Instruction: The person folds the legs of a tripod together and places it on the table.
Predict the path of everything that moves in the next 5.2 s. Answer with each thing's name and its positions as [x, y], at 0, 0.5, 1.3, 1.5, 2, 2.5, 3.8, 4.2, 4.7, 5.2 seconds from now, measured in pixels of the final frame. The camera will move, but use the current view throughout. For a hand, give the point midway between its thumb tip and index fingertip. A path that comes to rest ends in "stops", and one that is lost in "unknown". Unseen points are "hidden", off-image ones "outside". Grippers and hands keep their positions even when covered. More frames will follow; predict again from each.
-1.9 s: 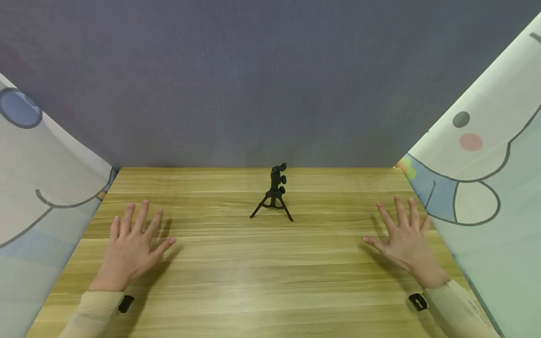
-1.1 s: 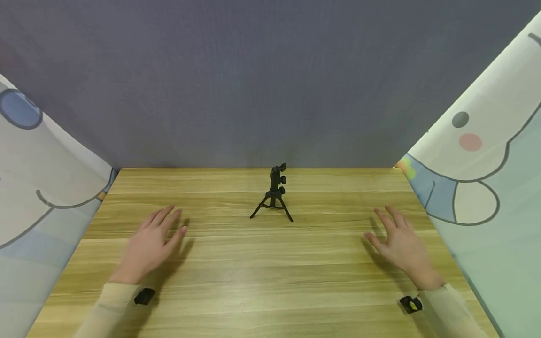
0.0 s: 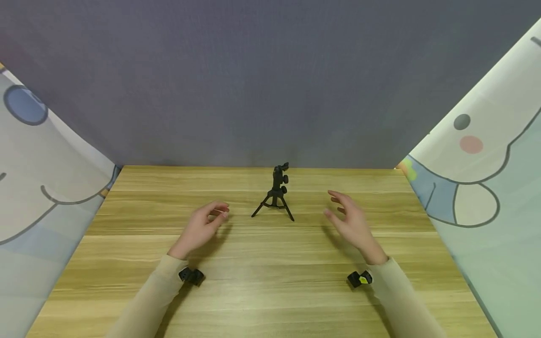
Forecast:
left hand: [224, 212] [251, 207] [266, 205] stops
right hand: [328, 204] [304, 189] [277, 168] [274, 171] [275, 172] [274, 173] [274, 176] [276, 173] [282, 180] [287, 196]

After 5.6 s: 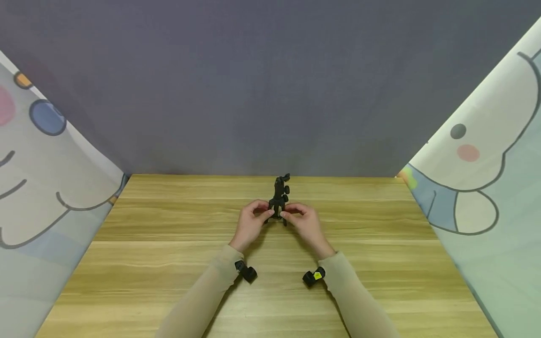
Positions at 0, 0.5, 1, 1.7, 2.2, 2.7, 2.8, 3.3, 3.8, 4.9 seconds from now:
right hand: [281, 213] [279, 216] [280, 215] [290, 214] [292, 217] [293, 215] [292, 214] [290, 214] [284, 217] [283, 216]

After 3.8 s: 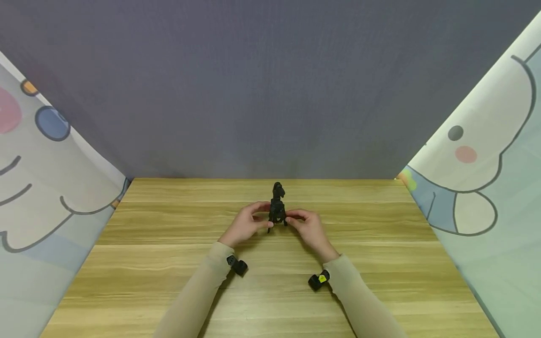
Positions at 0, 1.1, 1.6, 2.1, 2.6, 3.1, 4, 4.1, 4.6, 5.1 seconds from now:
left hand: [272, 215] [272, 215] [270, 224] [272, 228] [272, 229] [269, 229] [259, 219] stops
right hand: [284, 219] [283, 218] [289, 208] [287, 195] [276, 190] [276, 189] [304, 194] [306, 197] [305, 209] [305, 213]

